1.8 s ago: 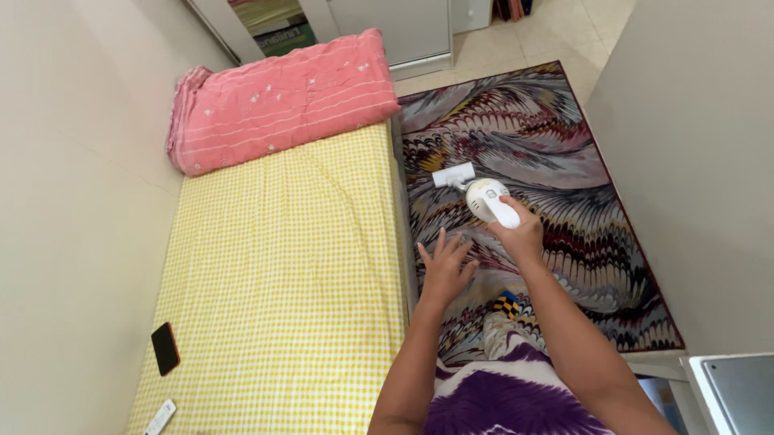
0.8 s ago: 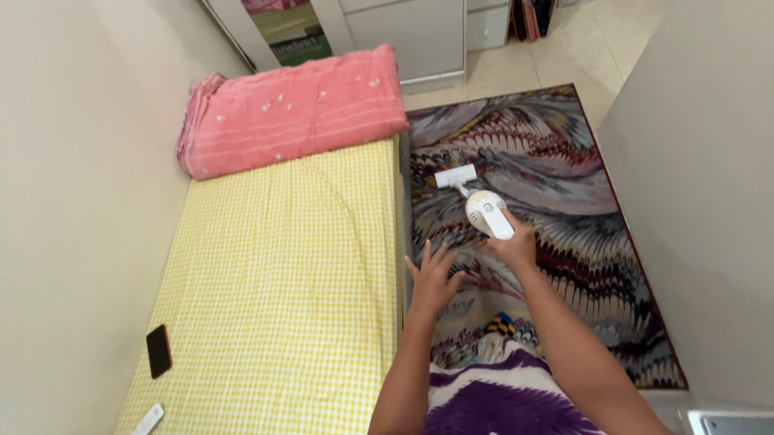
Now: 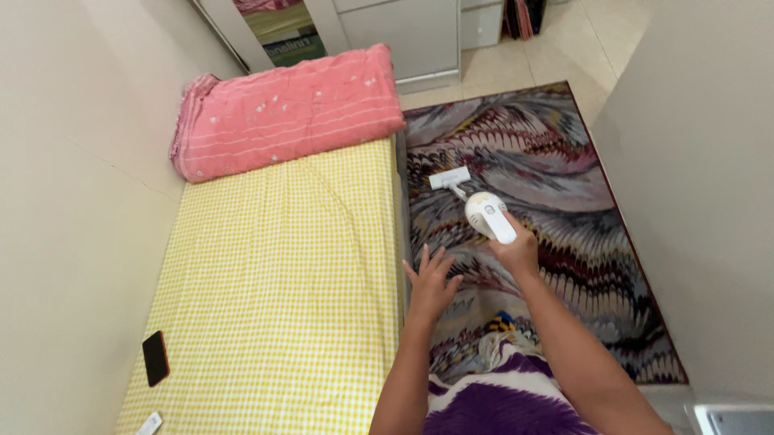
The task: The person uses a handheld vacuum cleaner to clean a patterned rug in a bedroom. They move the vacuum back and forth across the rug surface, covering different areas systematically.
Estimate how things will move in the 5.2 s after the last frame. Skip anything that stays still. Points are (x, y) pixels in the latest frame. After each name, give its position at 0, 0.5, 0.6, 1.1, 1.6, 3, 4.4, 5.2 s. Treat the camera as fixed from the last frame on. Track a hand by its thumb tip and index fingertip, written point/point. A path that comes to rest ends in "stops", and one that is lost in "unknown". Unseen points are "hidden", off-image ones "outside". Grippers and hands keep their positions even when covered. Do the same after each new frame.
white handheld stick vacuum cleaner: (483, 209) (474, 199) (473, 200) (480, 219) (471, 187) (470, 191) (455, 145) (458, 141)
left hand: (460, 278)/(452, 259) (455, 269)/(448, 250) (454, 270)/(445, 251) (450, 284)/(442, 264) (442, 253)/(433, 235) (454, 253)/(446, 236) (436, 204)/(430, 190) (441, 204)/(433, 190)
right hand: (494, 240)/(505, 212) (484, 233)/(495, 201) (482, 232)/(491, 201) (488, 251)/(502, 220) (483, 216)/(491, 187) (483, 220)/(491, 193) (466, 173)/(474, 150) (464, 163)/(476, 146)

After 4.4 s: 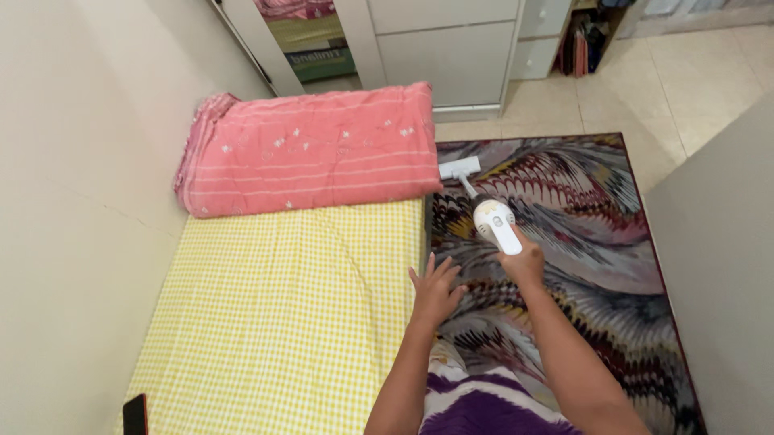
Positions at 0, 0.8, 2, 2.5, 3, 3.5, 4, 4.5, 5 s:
white handheld stick vacuum cleaner: (491, 216) (497, 220) (511, 228) (503, 204) (512, 220) (508, 218) (512, 188) (515, 161) (498, 171)
left hand: (464, 289)/(457, 269) (470, 293)/(462, 272) (483, 297)/(478, 278) (468, 269)/(463, 248) (466, 295)/(461, 269) (454, 297)/(449, 266) (465, 254)/(462, 224) (470, 217)/(467, 192) (473, 222)/(462, 198)
right hand: (501, 252)/(513, 225) (502, 248)/(518, 228) (521, 257)/(533, 231) (511, 236)/(522, 209) (516, 252)/(536, 223) (507, 236)/(523, 232) (518, 204)/(529, 199) (523, 178)/(535, 174) (501, 197)/(509, 191)

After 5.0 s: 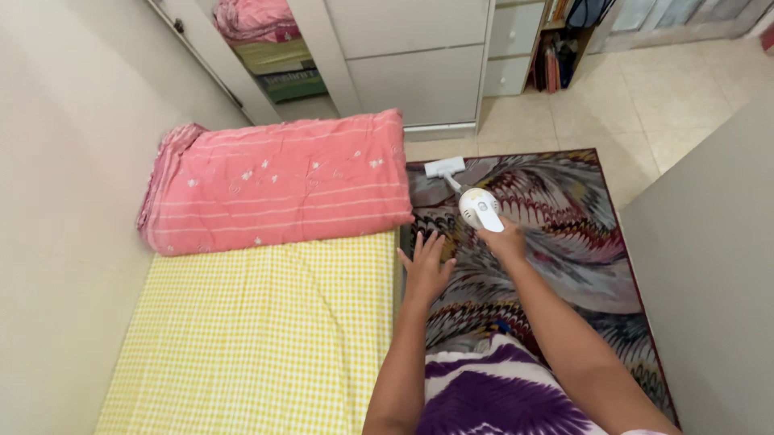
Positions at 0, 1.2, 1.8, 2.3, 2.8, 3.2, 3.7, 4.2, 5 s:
white handheld stick vacuum cleaner: (476, 204) (475, 196) (476, 215) (471, 203) (465, 199) (471, 216) (463, 199) (468, 217) (509, 360)
left hand: (453, 261)/(441, 236) (449, 260)/(437, 238) (448, 281)/(436, 257) (441, 273)/(427, 250) (437, 271)/(423, 250) (445, 284)/(433, 260) (445, 269)/(431, 247) (445, 287)/(433, 263) outside/(466, 429)
right hand: (481, 232)/(489, 224) (483, 220)/(495, 197) (483, 246)/(497, 219) (479, 231)/(493, 207) (472, 231)/(483, 204) (480, 252)/(492, 222) (464, 220)/(482, 202) (473, 242)/(489, 222) (530, 409)/(534, 372)

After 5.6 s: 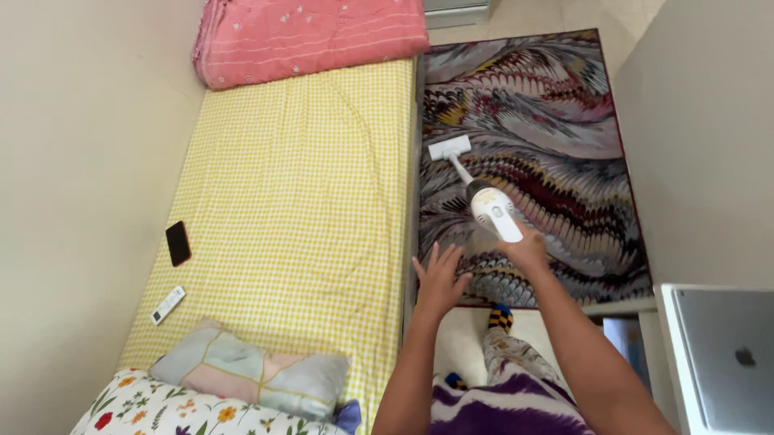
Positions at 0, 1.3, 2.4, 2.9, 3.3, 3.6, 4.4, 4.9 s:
white handheld stick vacuum cleaner: (487, 203) (508, 317) (500, 303) (487, 269) (493, 282) (502, 303) (492, 268) (500, 290)
left hand: (469, 276)/(458, 250) (487, 405)/(469, 372) (473, 380)/(453, 350) (460, 361)/(440, 331) (466, 369)/(446, 338) (476, 391)/(458, 359) (465, 348)/(449, 317) (476, 370)/(459, 338)
right hand: (501, 244)/(509, 218) (527, 367)/(531, 329) (509, 343)/(519, 316) (490, 304)/(507, 279) (498, 316)/(512, 291) (510, 341)/(522, 313) (494, 303)/(506, 279) (505, 328)/(520, 300)

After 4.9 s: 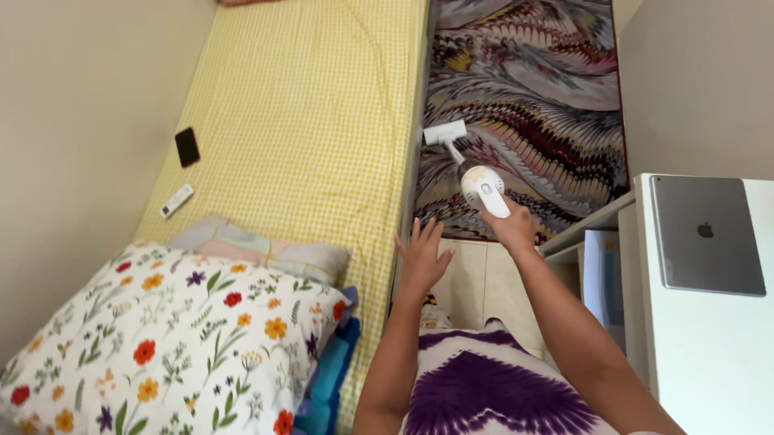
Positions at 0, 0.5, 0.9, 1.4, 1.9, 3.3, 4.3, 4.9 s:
white handheld stick vacuum cleaner: (480, 182) (475, 175) (468, 138) (478, 145) (475, 129) (537, 135) (532, 46) (544, 5)
left hand: (452, 251)/(439, 225) (444, 244)/(430, 219) (435, 203)/(425, 177) (447, 207)/(436, 181) (435, 185)/(423, 160) (494, 188)/(492, 162) (478, 88)/(476, 67) (502, 47)/(502, 30)
right hand: (481, 215)/(497, 194) (474, 208)/(490, 189) (466, 168)/(481, 153) (477, 174)/(493, 158) (473, 156)/(487, 143) (535, 164)/(552, 161) (526, 72)/(540, 71) (540, 30)/(553, 31)

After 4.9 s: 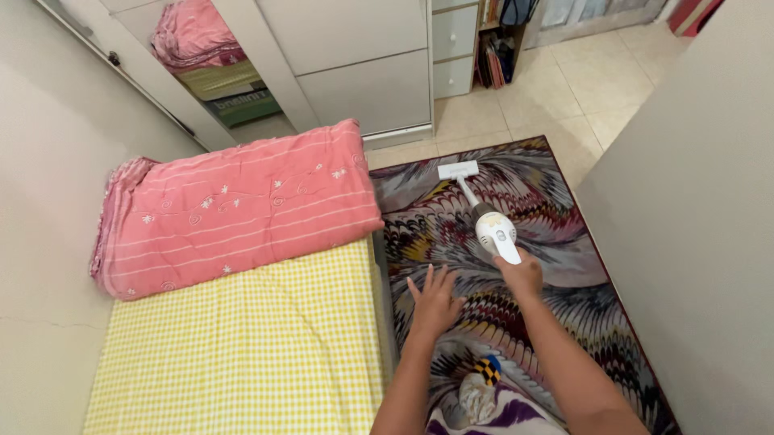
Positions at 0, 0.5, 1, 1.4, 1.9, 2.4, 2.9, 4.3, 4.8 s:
white handheld stick vacuum cleaner: (492, 226) (492, 241) (503, 277) (494, 252) (489, 214) (526, 260) (541, 250) (546, 250) (545, 213)
left hand: (463, 300)/(455, 274) (470, 318)/(459, 290) (470, 352)/(461, 321) (463, 326)/(454, 295) (462, 296)/(455, 267) (490, 337)/(485, 304) (498, 319)/(496, 284) (499, 312)/(496, 274) (500, 277)/(497, 242)
right hand: (497, 258)/(510, 250) (490, 276)/(505, 264) (513, 319)/(532, 294) (501, 282)/(513, 265) (492, 244)/(499, 223) (532, 284)/(543, 267) (550, 274)/(562, 256) (549, 269)/(566, 248) (547, 235)/(562, 217)

